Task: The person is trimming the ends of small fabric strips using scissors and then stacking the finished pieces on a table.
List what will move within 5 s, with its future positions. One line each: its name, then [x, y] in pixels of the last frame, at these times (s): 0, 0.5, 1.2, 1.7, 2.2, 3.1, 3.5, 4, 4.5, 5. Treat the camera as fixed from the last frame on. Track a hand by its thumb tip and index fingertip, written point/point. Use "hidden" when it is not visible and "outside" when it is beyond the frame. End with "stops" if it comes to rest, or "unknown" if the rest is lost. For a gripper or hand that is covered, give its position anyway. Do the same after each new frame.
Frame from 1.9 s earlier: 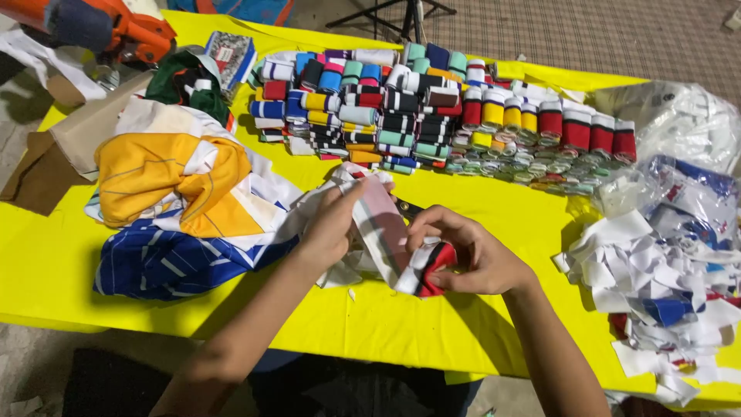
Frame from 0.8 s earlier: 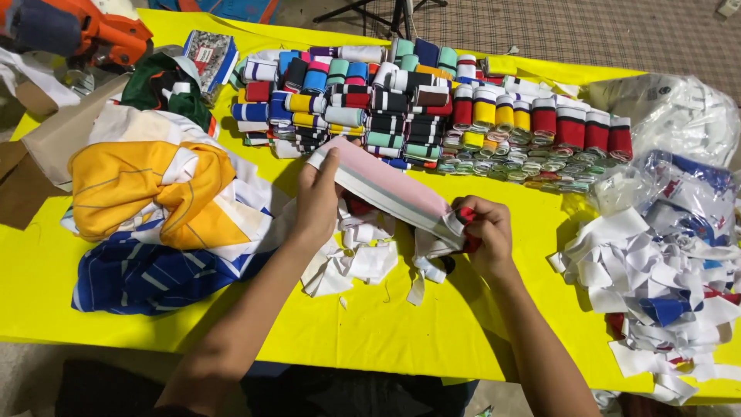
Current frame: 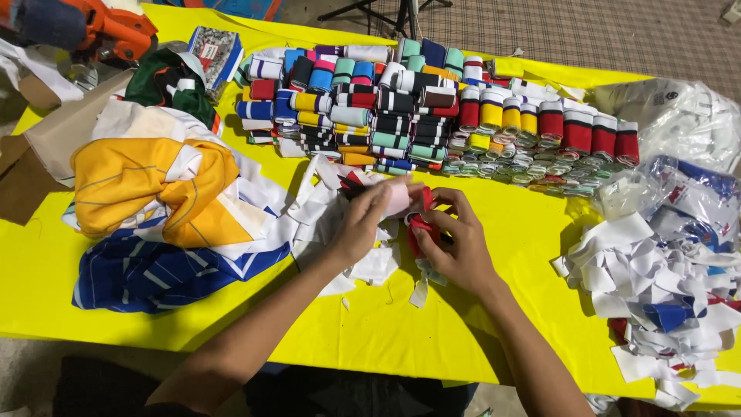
red, black and white fabric strip: [410, 211] [422, 220] [401, 224] [410, 231] [415, 226] [418, 228] [414, 224] [413, 201] [386, 193] [372, 191]
left hand: [392, 187]/[414, 179] [415, 223]/[422, 204] [396, 193]/[399, 198] [414, 240]/[433, 213] [402, 229]/[425, 193] [409, 214]/[417, 210] [406, 209]/[412, 208] [391, 177]/[405, 181] [356, 121]/[376, 140] [301, 115]/[308, 112]
right hand: [417, 228]/[418, 223] [423, 219]/[421, 218] [405, 236]/[400, 230] [412, 225]/[417, 217] [416, 214]/[424, 213] [427, 216]/[433, 209] [426, 214]/[424, 210] [411, 227]/[422, 209] [402, 267]/[409, 278] [448, 256]/[443, 277]

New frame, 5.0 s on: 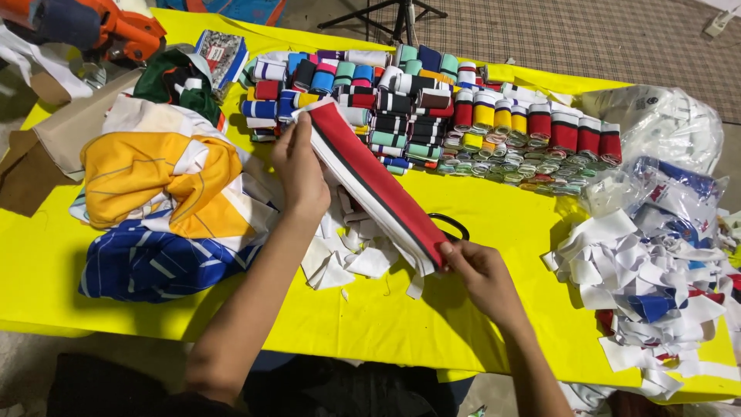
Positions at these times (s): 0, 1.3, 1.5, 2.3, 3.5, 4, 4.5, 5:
red, black and white fabric strip: [373, 185] [374, 204] [379, 213] [392, 207] [411, 211] [409, 208] [420, 210] [419, 208]
left hand: [307, 111]/[313, 110] [315, 142]/[324, 143] [319, 149]/[326, 149] [383, 177]/[367, 146] [407, 219]/[420, 189] [399, 198]/[409, 175] [426, 226]/[431, 189] [426, 226]/[430, 182]
right hand: [444, 249]/[439, 269] [443, 238]/[437, 251] [442, 238]/[434, 253] [421, 199]/[420, 215] [421, 199]/[417, 204] [424, 201]/[421, 200] [432, 193]/[422, 206] [432, 190]/[423, 203]

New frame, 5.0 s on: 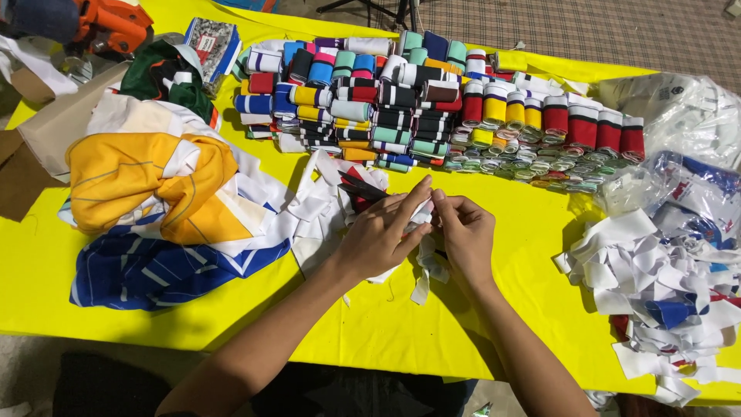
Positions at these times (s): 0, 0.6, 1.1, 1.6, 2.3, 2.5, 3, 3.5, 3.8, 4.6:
red, black and white fabric strip: [423, 212] [421, 209] [404, 276] [412, 219] [387, 224] [383, 219] [373, 221] [368, 223] [377, 214] [394, 225]
left hand: [429, 231]/[434, 185] [415, 237]/[397, 170] [388, 255]/[423, 214] [396, 196]/[437, 205] [370, 170]/[398, 170] [357, 161]/[370, 155] [324, 161]/[320, 166] [338, 162]/[343, 179] [380, 186]/[393, 190] [403, 200]/[406, 237]
right hand: [436, 192]/[427, 204] [424, 200]/[426, 201] [423, 266]/[422, 260] [433, 178]/[419, 167] [426, 289]/[422, 283] [426, 281]/[423, 277] [436, 294]/[428, 280] [420, 281]/[410, 269] [408, 224]/[401, 223] [411, 213]/[408, 206]

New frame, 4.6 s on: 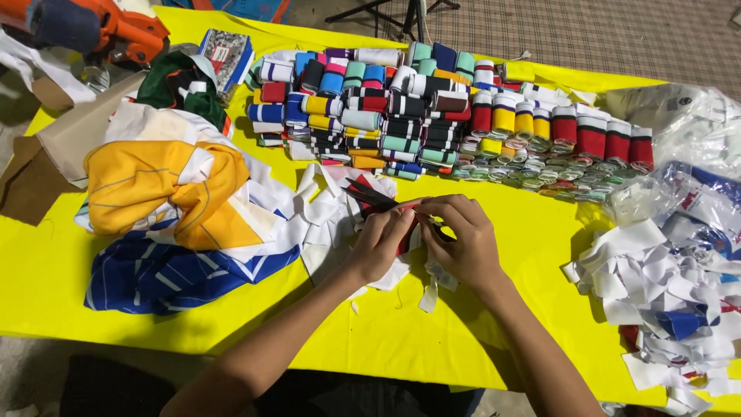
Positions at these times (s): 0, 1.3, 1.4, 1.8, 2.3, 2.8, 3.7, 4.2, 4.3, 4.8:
red, black and white fabric strip: [405, 229] [417, 220] [412, 220] [386, 208] [381, 201] [411, 233] stops
left hand: [416, 205]/[418, 242] [415, 212]/[436, 193] [421, 209]/[426, 233] [383, 162]/[389, 166] [360, 167]/[374, 155] [412, 205]/[432, 198] [412, 208]/[412, 197] [411, 209]/[411, 199] [406, 207]/[411, 202] [416, 215]/[416, 202]
right hand: [422, 219]/[419, 211] [429, 211]/[437, 181] [434, 214]/[435, 185] [383, 240]/[384, 238] [394, 242]/[395, 240] [424, 222]/[428, 204] [431, 209]/[427, 198] [440, 212]/[431, 202] [439, 215]/[428, 207] [434, 214]/[426, 202]

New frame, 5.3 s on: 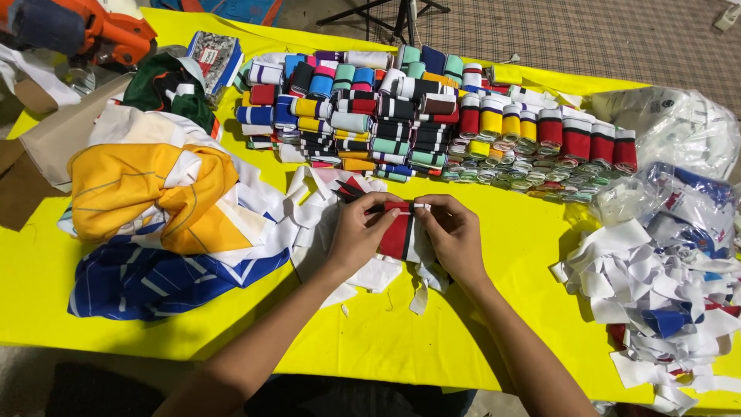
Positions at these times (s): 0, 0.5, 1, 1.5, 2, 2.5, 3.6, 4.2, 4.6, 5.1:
red, black and white fabric strip: [401, 231] [401, 227] [400, 224] [399, 223] [402, 220] [403, 213] [408, 211] [401, 205] [402, 190] [504, 129]
left hand: [396, 212]/[398, 199] [386, 209]/[395, 204] [394, 212]/[393, 193] [391, 210]/[395, 199] [396, 216]/[398, 200] [399, 209]/[397, 192] [400, 210]/[401, 203] [397, 209]/[389, 187] [395, 189]/[383, 185] [502, 139]/[508, 111]
right hand: [420, 210]/[416, 198] [423, 213]/[412, 206] [414, 213]/[419, 192] [421, 214]/[415, 204] [416, 214]/[420, 195] [417, 214]/[416, 198] [420, 215]/[419, 201] [415, 216]/[419, 197] [416, 211]/[420, 201] [507, 154]/[519, 143]

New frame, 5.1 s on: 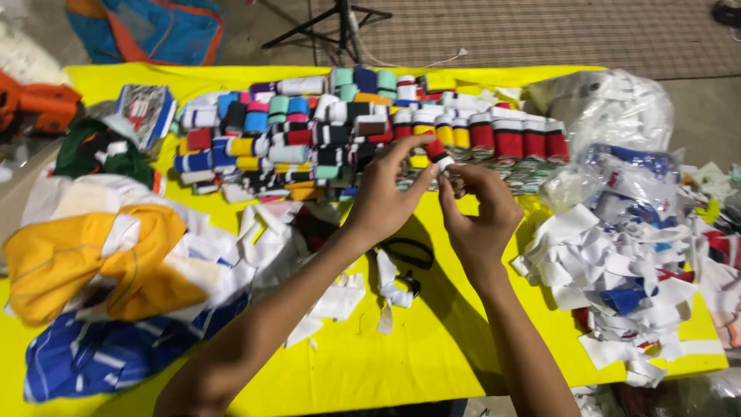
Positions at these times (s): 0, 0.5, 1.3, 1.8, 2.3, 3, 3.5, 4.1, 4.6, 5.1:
red, black and white fabric strip: [438, 153] [455, 138] [471, 132] [469, 134] [465, 136] stops
black scissors: [391, 247] [391, 247] [391, 247] [391, 247] [391, 247] [372, 256] [376, 259] [360, 274] stops
white fabric scrap strip: hidden hidden hidden hidden hidden hidden [334, 261] [344, 263] [383, 261] [391, 250]
left hand: [436, 165]/[437, 136] [437, 150]/[463, 133] [449, 153]/[475, 133] [440, 162]/[472, 140] [433, 169]/[474, 142] [343, 261]/[346, 239] [328, 250]/[328, 248] [334, 254]/[334, 253] [346, 256]/[347, 250] [313, 233]/[318, 240]
right hand: [444, 178]/[452, 167] [453, 157]/[459, 153] [474, 154]/[488, 137] [470, 170]/[476, 145] [459, 172]/[479, 139] [378, 269]/[390, 252] [392, 274]/[406, 247] [366, 288]/[367, 259] [401, 245]/[388, 243] [436, 265]/[435, 279]

